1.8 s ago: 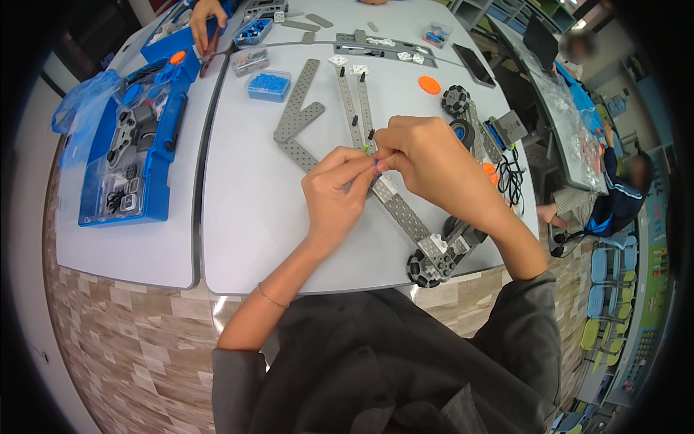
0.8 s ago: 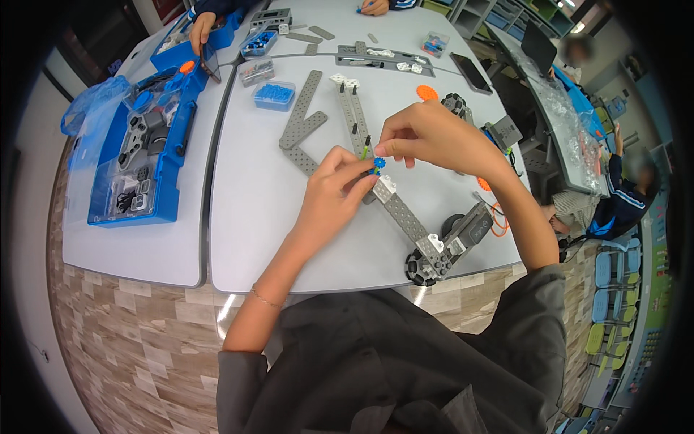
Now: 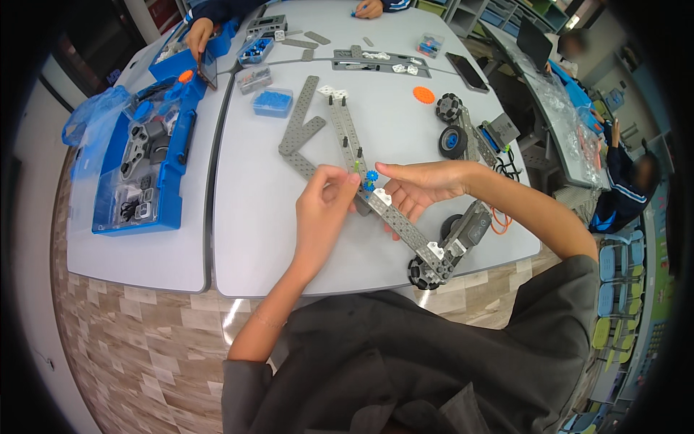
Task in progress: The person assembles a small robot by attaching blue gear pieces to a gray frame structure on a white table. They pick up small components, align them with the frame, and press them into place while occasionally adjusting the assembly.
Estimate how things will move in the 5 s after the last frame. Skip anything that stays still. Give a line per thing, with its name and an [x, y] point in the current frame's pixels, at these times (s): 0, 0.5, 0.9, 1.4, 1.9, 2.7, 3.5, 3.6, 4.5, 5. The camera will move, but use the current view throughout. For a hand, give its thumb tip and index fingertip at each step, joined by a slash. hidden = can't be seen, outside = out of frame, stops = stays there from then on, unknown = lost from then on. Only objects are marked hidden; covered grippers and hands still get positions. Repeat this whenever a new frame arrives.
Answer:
gray robot frame with wheels: [399, 222] [398, 225] [395, 225] [392, 225] [390, 222] [388, 221] [389, 219] [387, 219] [387, 194] [377, 159]
small blue gear: [372, 176] [368, 178] [366, 178] [366, 178] [366, 177] [364, 179] [364, 172] [364, 172] [380, 136] [380, 110]
left hand: [357, 182]/[352, 177] [350, 186]/[342, 186] [360, 190]/[348, 180] [357, 172]/[358, 199] [354, 169]/[359, 198] [355, 167]/[360, 198] [346, 165]/[357, 193] [336, 167]/[339, 188] [371, 125]/[359, 112] [384, 96]/[360, 51]
right hand: [375, 164]/[384, 217] [379, 162]/[364, 188] [376, 164]/[365, 184] [367, 165]/[365, 183] [372, 165]/[364, 183] [367, 167]/[362, 184] [383, 156]/[367, 182] [383, 159]/[370, 182] [383, 114]/[349, 150] [396, 94]/[358, 78]

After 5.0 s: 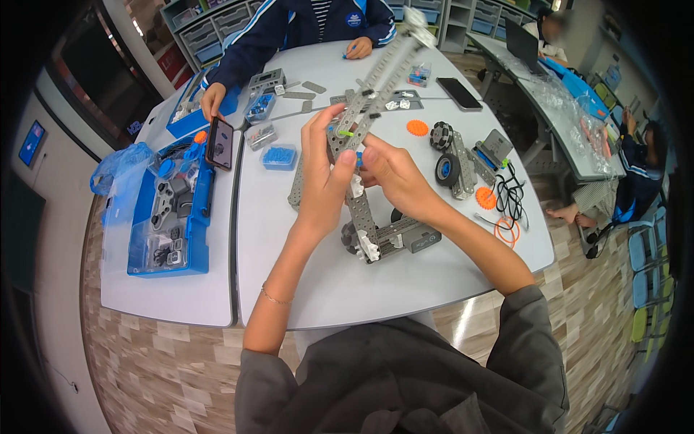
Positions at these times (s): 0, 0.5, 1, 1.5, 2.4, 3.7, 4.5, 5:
gray robot frame with wheels: [362, 204] [363, 203] [364, 205] [362, 205] [370, 201] [370, 221] [370, 218] [365, 230]
small blue gear: [359, 159] [364, 185] [367, 208] [368, 208] [374, 222] [369, 261] [365, 256] [356, 270]
left hand: [354, 150]/[336, 108] [362, 183]/[340, 124] [364, 214]/[340, 133] [372, 214]/[347, 134] [384, 236]/[357, 141] [354, 263]/[357, 187] [350, 260]/[361, 180] [339, 274]/[364, 188]
right hand: [366, 146]/[341, 131] [377, 181]/[342, 118] [383, 209]/[341, 124] [379, 218]/[345, 126] [388, 223]/[340, 137] [367, 269]/[342, 172] [369, 259]/[342, 159] [362, 266]/[339, 161]

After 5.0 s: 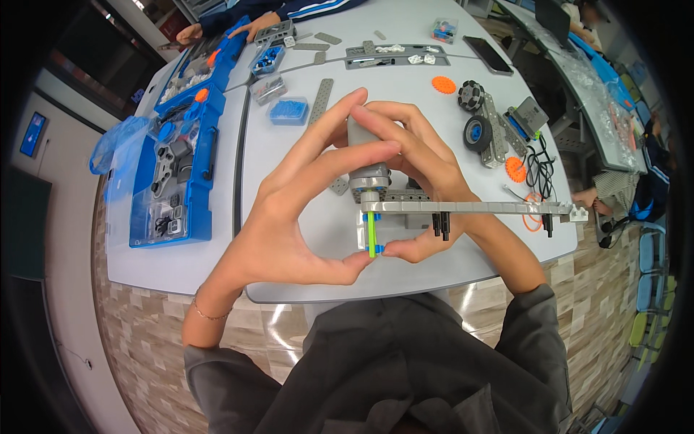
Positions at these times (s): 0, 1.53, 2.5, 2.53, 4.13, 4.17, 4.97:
gray robot frame with wheels: [390, 200] [382, 216] [382, 210] [382, 210] [364, 142] [363, 138] [350, 100]
small blue gear: [376, 248] [365, 258] [368, 235] [368, 235] [368, 148] [367, 141] [336, 58]
left hand: [356, 251]/[391, 147] [352, 265]/[387, 165] [350, 242]/[387, 159] [348, 239]/[389, 159] [364, 172]/[360, 93] [365, 163]/[357, 85] [352, 69]/[320, 24]
right hand: [383, 242]/[359, 113] [365, 257]/[376, 129] [367, 244]/[377, 129] [367, 244]/[378, 128] [398, 164]/[388, 127] [396, 159]/[388, 122] [397, 117]/[390, 86]

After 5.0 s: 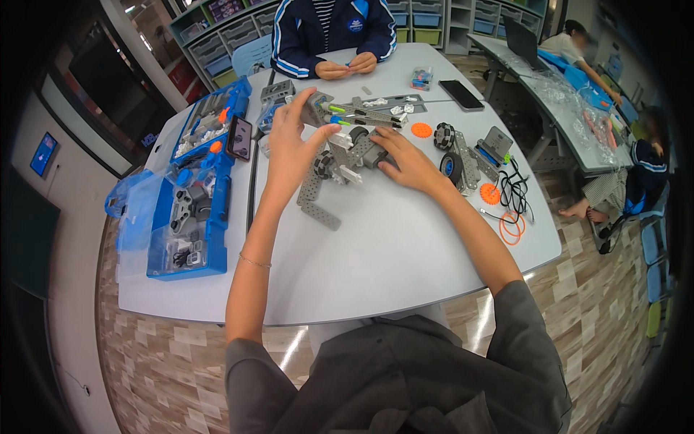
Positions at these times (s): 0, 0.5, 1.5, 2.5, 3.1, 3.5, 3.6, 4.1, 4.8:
gray robot frame with wheels: [342, 152] [326, 142] [346, 163] [347, 171] [339, 178] [342, 182] [343, 184] [345, 190] [345, 190]
small blue gear: [329, 117] [295, 100] [309, 127] [302, 148] [291, 161] [297, 169] stops
left hand: [340, 127]/[314, 90] [302, 106]/[282, 91] [301, 132]/[280, 119] [290, 152]/[288, 144] [279, 160]/[289, 163] [290, 165]/[296, 168] [292, 166]/[299, 167] [297, 167]/[307, 160] [296, 170]/[303, 157]
right hand: [383, 164]/[375, 137] [381, 152]/[365, 134] [405, 167]/[391, 141] [368, 141]/[356, 121] [345, 131]/[353, 103] [363, 132]/[372, 122] [367, 133]/[373, 126] [390, 131]/[381, 137] [402, 130]/[386, 138]

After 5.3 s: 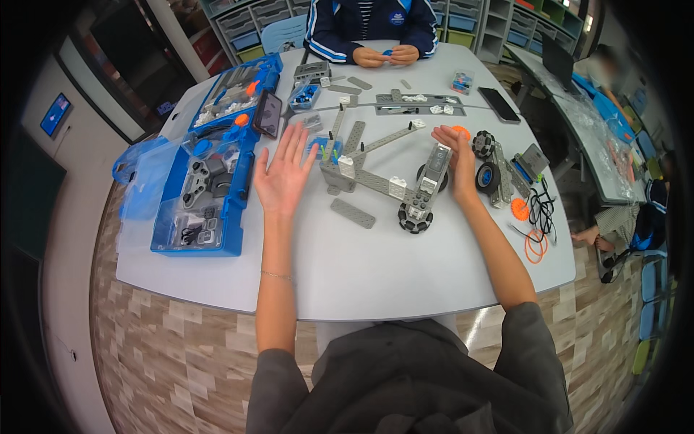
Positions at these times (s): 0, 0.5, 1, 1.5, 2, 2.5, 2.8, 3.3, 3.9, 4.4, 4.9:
left hand: [266, 145]/[294, 123] [258, 154]/[302, 115] [283, 148]/[313, 135] [294, 155]/[274, 129] [299, 150]/[281, 135] [331, 157]/[325, 135] [364, 174]/[328, 138] stops
right hand: [464, 130]/[440, 127] [468, 130]/[443, 130] [456, 136]/[448, 133] [454, 137]/[452, 129] [461, 131]/[441, 127] [448, 135]/[429, 137] stops

